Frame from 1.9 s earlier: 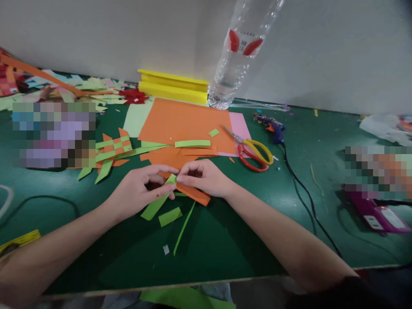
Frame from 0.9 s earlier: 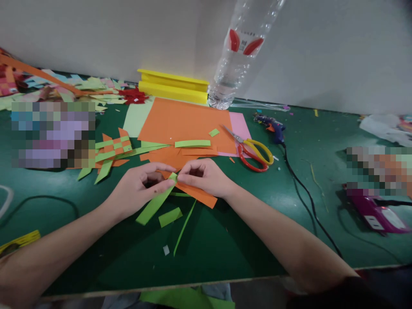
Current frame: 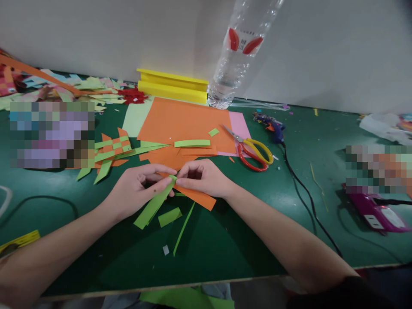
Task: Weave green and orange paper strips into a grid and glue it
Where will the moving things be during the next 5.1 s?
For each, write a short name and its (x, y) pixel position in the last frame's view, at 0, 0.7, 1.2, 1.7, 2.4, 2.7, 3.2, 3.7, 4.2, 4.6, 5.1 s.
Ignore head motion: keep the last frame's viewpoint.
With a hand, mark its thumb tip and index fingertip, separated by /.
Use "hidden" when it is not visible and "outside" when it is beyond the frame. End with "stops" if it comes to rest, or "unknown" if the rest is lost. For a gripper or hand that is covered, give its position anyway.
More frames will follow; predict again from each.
folded orange paper strip: (194, 196) (196, 191) (195, 193) (196, 197) (187, 177) (188, 178) (188, 177) (188, 178) (189, 181) (189, 186) (189, 187)
folded green paper strip: (154, 205) (159, 193) (158, 198) (158, 202) (153, 185) (153, 186) (151, 186) (150, 185) (152, 188) stops
folded green paper strip: (192, 143) (192, 143) (192, 143) (192, 143) (192, 143) (192, 144) (210, 139) (212, 163) (213, 168) (211, 167) (206, 170)
left hand: (173, 180)/(175, 175) (176, 180)/(170, 193) (175, 183)/(169, 195) (174, 181)/(167, 190) (161, 165)/(158, 175) (164, 167)/(159, 178) (162, 165)/(159, 175) (162, 165)/(159, 173) (166, 168)/(160, 179) (168, 172)/(162, 181) (168, 172)/(163, 181)
right hand: (175, 190)/(178, 183) (175, 183)/(183, 179) (175, 184)/(182, 181) (175, 188)/(183, 185) (207, 147)/(205, 135) (206, 148)/(202, 141) (216, 136)/(214, 131) (208, 146)/(200, 145) (206, 150)/(199, 152) (209, 148)/(200, 148) (208, 152)/(192, 149)

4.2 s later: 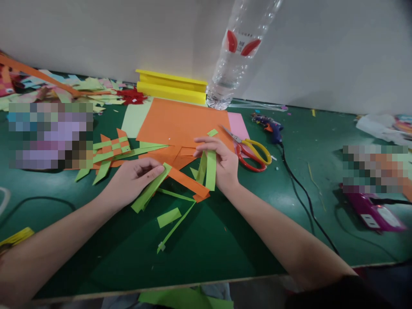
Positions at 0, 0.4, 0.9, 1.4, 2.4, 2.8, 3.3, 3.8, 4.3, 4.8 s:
folded orange paper strip: (188, 182) (188, 186) (188, 187) (188, 181) (181, 160) (184, 160) (186, 165) (190, 169) (191, 170) (188, 167)
folded green paper strip: (151, 189) (151, 191) (152, 191) (151, 189) (143, 180) (149, 183) (154, 185) (157, 186) (157, 187) (158, 181)
folded green paper strip: (210, 169) (209, 168) (204, 171) (196, 170) (180, 180) (168, 180) (168, 184) (169, 185) (168, 191) (163, 189)
left hand: (165, 169)/(159, 179) (167, 172)/(161, 182) (167, 173)/(162, 182) (166, 169)/(159, 180) (156, 156)/(153, 161) (152, 158)/(152, 165) (154, 162)/(151, 171) (158, 165)/(155, 174) stops
right hand: (204, 151)/(198, 153) (208, 148)/(199, 149) (207, 152)/(191, 150) (210, 156)/(186, 145) (190, 169)/(181, 169) (176, 174)/(174, 168) (175, 174)/(173, 172) (174, 177)/(172, 176) (171, 180)/(171, 181) (164, 186)/(174, 195)

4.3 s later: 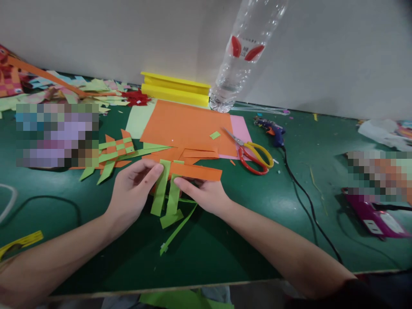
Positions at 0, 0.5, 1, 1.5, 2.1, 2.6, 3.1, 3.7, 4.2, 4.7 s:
folded orange paper strip: (194, 172) (191, 169) (185, 165) (195, 192) (192, 193) (188, 186) stops
folded green paper strip: (160, 188) (162, 182) (156, 180) (158, 197) (157, 201) (156, 202) (154, 204) stops
folded green paper strip: (174, 192) (169, 191) (165, 188) (167, 203) (164, 210) (165, 209) (167, 208) (167, 212) (166, 215) (167, 216)
left hand: (162, 166)/(158, 175) (160, 165)/(158, 175) (159, 160)/(155, 169) (173, 176)/(166, 187) (175, 181)/(176, 177) (173, 180)/(174, 179) (171, 181)/(174, 181) (176, 186)/(178, 183) (176, 188)/(178, 182) (173, 183)/(177, 181)
right hand: (175, 182)/(175, 182) (169, 188)/(178, 196) (206, 155)/(182, 161) (180, 186)/(180, 186) (178, 190)/(180, 190) (177, 193)/(182, 191) (178, 193)/(185, 192) (178, 194)/(183, 193) stops

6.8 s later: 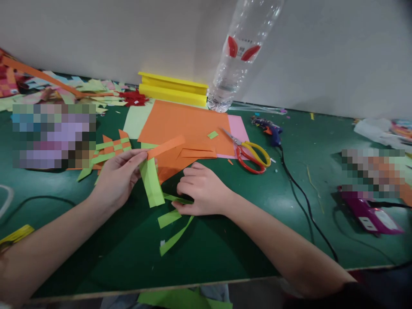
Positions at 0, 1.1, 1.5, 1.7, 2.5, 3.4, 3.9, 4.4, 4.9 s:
folded orange paper strip: (165, 147) (170, 151) (171, 153) (167, 150) (169, 153) stops
folded green paper strip: (153, 182) (159, 184) (162, 184) (158, 180) (158, 183) stops
folded green paper strip: (189, 215) (195, 160) (196, 160) (196, 160) (198, 156) (197, 151) (196, 152) stops
right hand: (172, 202)/(184, 197) (188, 159)/(189, 154) (193, 151)/(187, 159) (191, 154)/(189, 158) (193, 152)/(197, 160) (197, 149)/(192, 150) (196, 150)/(200, 153) (195, 152)/(201, 156) (194, 153)/(200, 157)

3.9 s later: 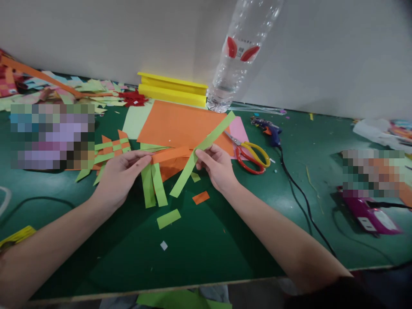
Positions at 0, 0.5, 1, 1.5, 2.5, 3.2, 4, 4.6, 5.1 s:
folded orange paper strip: (171, 154) (171, 155) (171, 155) (171, 155) (171, 156) (172, 158) (172, 160) (173, 162) (176, 168)
folded green paper strip: (148, 183) (149, 183) (148, 183) (148, 183) (148, 184) (147, 185) (146, 188) (147, 188) (147, 192)
folded green paper strip: (158, 184) (159, 184) (158, 184) (158, 185) (158, 185) (156, 188) (154, 191) (156, 190) (157, 193)
folded green paper strip: (196, 153) (194, 155) (194, 156) (194, 155) (195, 156) (195, 157) (195, 161) (195, 160) (191, 159)
left hand: (153, 157)/(152, 156) (153, 157)/(151, 156) (153, 157)/(152, 157) (152, 157)/(151, 156) (154, 157)/(153, 157) (155, 158)/(152, 158) (156, 161)/(152, 159) (156, 162)/(155, 162) (158, 167)/(158, 167)
right hand: (196, 150)/(200, 154) (194, 152)/(200, 157) (193, 153)/(200, 158) (193, 153)/(200, 157) (194, 153)/(199, 157) (193, 156)/(198, 159) (195, 164)/(196, 161) (194, 160)/(197, 160) (190, 157)/(197, 159)

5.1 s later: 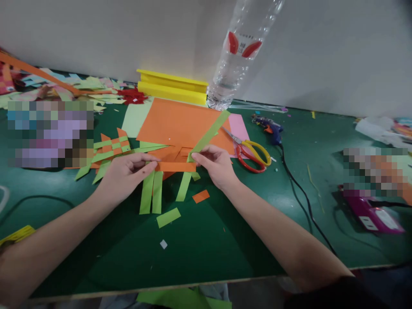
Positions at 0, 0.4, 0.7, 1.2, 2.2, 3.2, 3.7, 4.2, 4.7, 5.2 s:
folded orange paper strip: (176, 167) (177, 170) (179, 171) (179, 171) (183, 173) (184, 159) (175, 150) (165, 145) (147, 126) (167, 146)
folded green paper strip: (147, 191) (149, 194) (153, 195) (157, 196) (158, 196) (156, 186) (152, 180) (149, 175) (136, 170) (147, 181)
folded green paper strip: (157, 191) (160, 195) (164, 196) (168, 196) (167, 196) (166, 186) (163, 181) (159, 175) (147, 166) (158, 179)
folded green paper strip: (191, 158) (185, 163) (183, 164) (180, 166) (179, 167) (175, 176) (170, 167) (163, 162) (147, 145) (164, 164)
short green paper offcut: (169, 218) (169, 218) (169, 218) (169, 218) (169, 218) (173, 203) (173, 194) (171, 184) (173, 177) (179, 166)
left hand: (158, 165)/(158, 166) (163, 168)/(163, 170) (166, 170)/(167, 170) (168, 170)/(169, 172) (167, 170)/(168, 171) (160, 161)/(161, 162) (152, 153)/(152, 153) (145, 148)/(145, 147) (128, 139)/(126, 139) (148, 152)/(147, 151)
right hand: (190, 155)/(198, 158) (184, 163)/(193, 165) (182, 165)/(192, 167) (179, 167)/(187, 171) (196, 151)/(182, 161) (175, 179)/(175, 166) (174, 191)/(173, 180) (174, 191)/(172, 176) (178, 178)/(175, 169) (187, 154)/(184, 153)

